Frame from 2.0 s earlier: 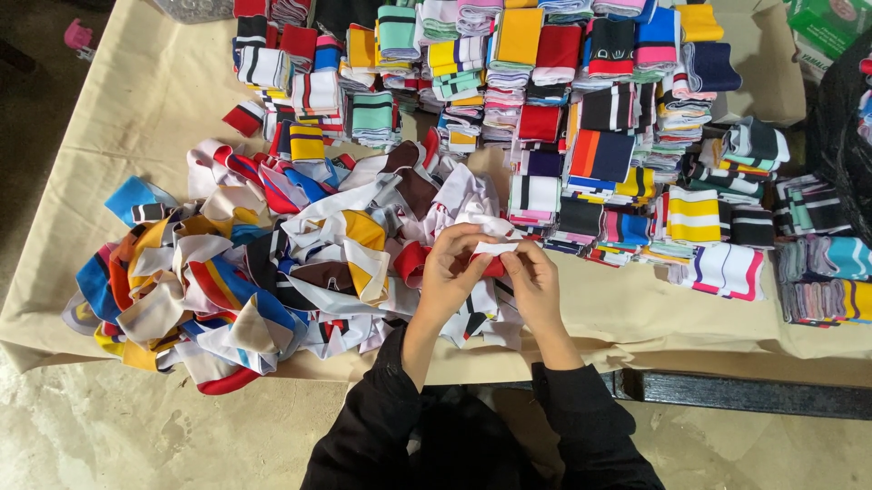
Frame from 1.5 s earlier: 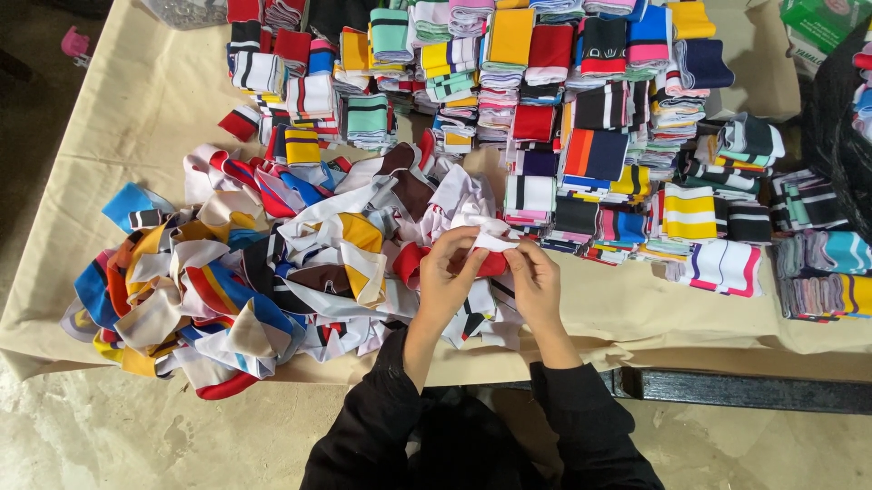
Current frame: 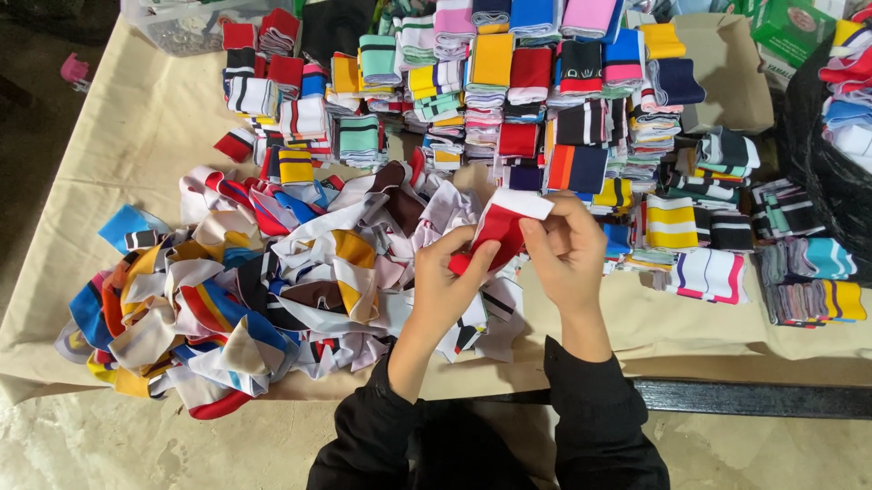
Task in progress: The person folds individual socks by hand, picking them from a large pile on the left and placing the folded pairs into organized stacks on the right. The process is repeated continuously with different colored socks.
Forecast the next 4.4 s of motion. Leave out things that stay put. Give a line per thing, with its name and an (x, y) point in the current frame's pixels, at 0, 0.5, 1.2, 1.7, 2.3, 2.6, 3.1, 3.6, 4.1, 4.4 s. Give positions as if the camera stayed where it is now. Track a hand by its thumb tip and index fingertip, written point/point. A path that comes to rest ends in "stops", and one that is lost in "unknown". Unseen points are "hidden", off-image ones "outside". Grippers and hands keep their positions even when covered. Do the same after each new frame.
red and white sock: (501, 231) (487, 258) (488, 257) (495, 258) stops
left hand: (494, 245)/(494, 242) (483, 224)/(494, 222) (472, 229)/(491, 223) (476, 241)/(499, 233) (481, 243)/(500, 231) (473, 248)/(473, 227) (476, 250)/(485, 254) (484, 256)/(484, 249) (486, 262)/(485, 248) (491, 266)/(492, 249)
right hand: (525, 218)/(527, 215) (516, 234)/(494, 234) (520, 251)/(520, 238) (507, 253)/(516, 253) (509, 256)/(508, 258) (515, 254)/(515, 257) (507, 260)/(506, 258) (509, 262)/(508, 260) (507, 264)/(517, 250) (499, 269)/(498, 250)

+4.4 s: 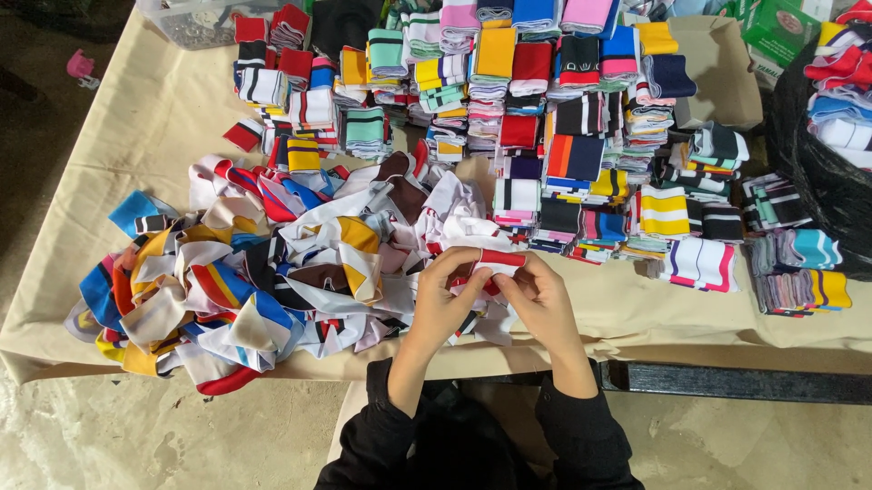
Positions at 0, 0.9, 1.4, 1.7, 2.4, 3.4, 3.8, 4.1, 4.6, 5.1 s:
red and white sock: (496, 265) (491, 266) (486, 250) (498, 246) (489, 254) (494, 251) (492, 267) (492, 271) (481, 264) (482, 270)
left hand: (489, 269)/(489, 253) (474, 241)/(482, 244) (474, 235)/(486, 229) (479, 218)/(490, 211) (478, 235)/(484, 223) (480, 257)/(485, 248) (468, 251)/(481, 241) (477, 256)/(483, 243) (467, 258)/(480, 236) (465, 262)/(483, 252)
right hand: (496, 273)/(495, 254) (503, 251)/(494, 260) (511, 264)/(515, 261) (484, 273)/(482, 258) (511, 270)/(526, 241) (499, 253)/(489, 249) (499, 256)/(493, 255) (495, 259)/(490, 260) (484, 280)/(498, 232) (475, 278)/(480, 252)

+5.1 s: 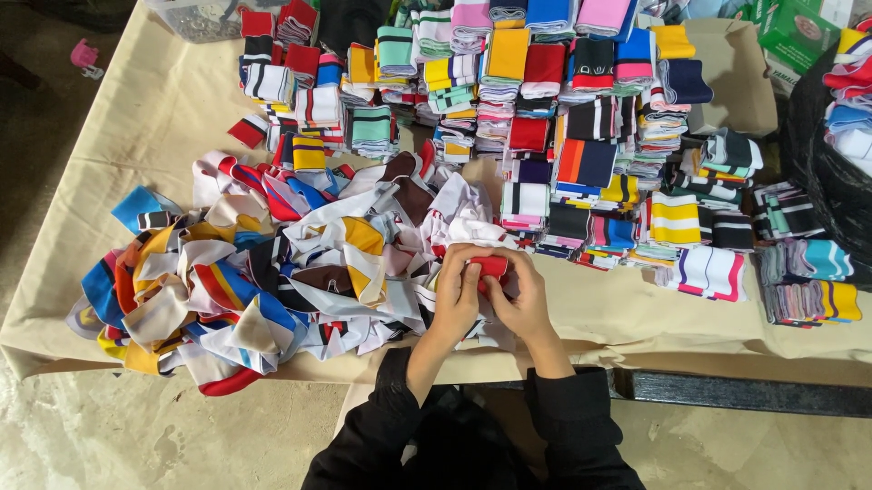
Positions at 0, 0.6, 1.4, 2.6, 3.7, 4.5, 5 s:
left hand: (473, 260)/(490, 250) (487, 265)/(490, 249) (470, 259)/(482, 240) (475, 266)/(490, 244) (487, 265)/(488, 243) (476, 262)/(475, 236) (470, 259)/(471, 230)
right hand: (482, 276)/(488, 251) (506, 262)/(504, 255) (505, 279)/(495, 240) (495, 266)/(490, 259) (503, 268)/(500, 257) (506, 266)/(490, 259) (497, 262)/(488, 248)

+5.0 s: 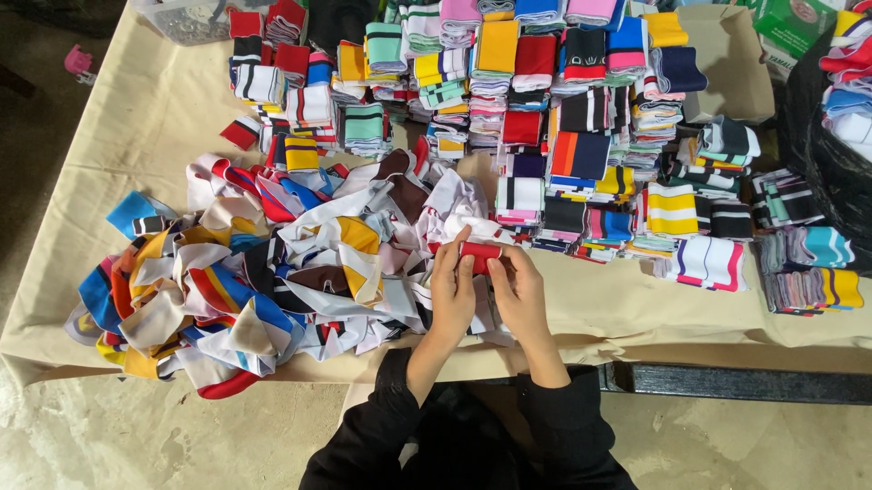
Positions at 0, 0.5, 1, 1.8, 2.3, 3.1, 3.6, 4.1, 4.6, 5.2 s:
red and white sock: (480, 256) (492, 230) (504, 236) (504, 152) (518, 158) stops
left hand: (465, 255)/(466, 226) (482, 222)/(484, 212) (501, 227)/(500, 218) (490, 142)/(485, 147) (509, 148)/(493, 143) (507, 158)/(506, 151) (508, 160)/(503, 149) (507, 155)/(500, 145) (506, 153)/(502, 144) (503, 154)/(495, 151)
right hand: (492, 257)/(483, 244) (528, 257)/(524, 236) (526, 243)/(523, 236) (549, 258)/(541, 247) stops

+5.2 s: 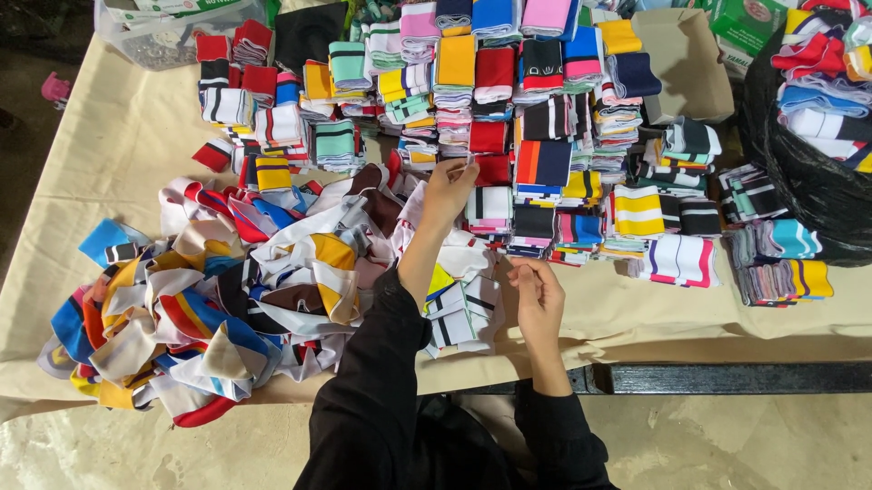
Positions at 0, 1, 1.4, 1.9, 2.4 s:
left hand: (474, 166)/(467, 163) (384, 229)/(385, 218) (409, 240)/(394, 220) (411, 272)/(411, 252) (447, 306)/(450, 298)
right hand: (524, 264)/(512, 261) (503, 269)/(493, 262) (494, 277)/(483, 271) (474, 292)/(474, 290) (471, 295)/(467, 297)

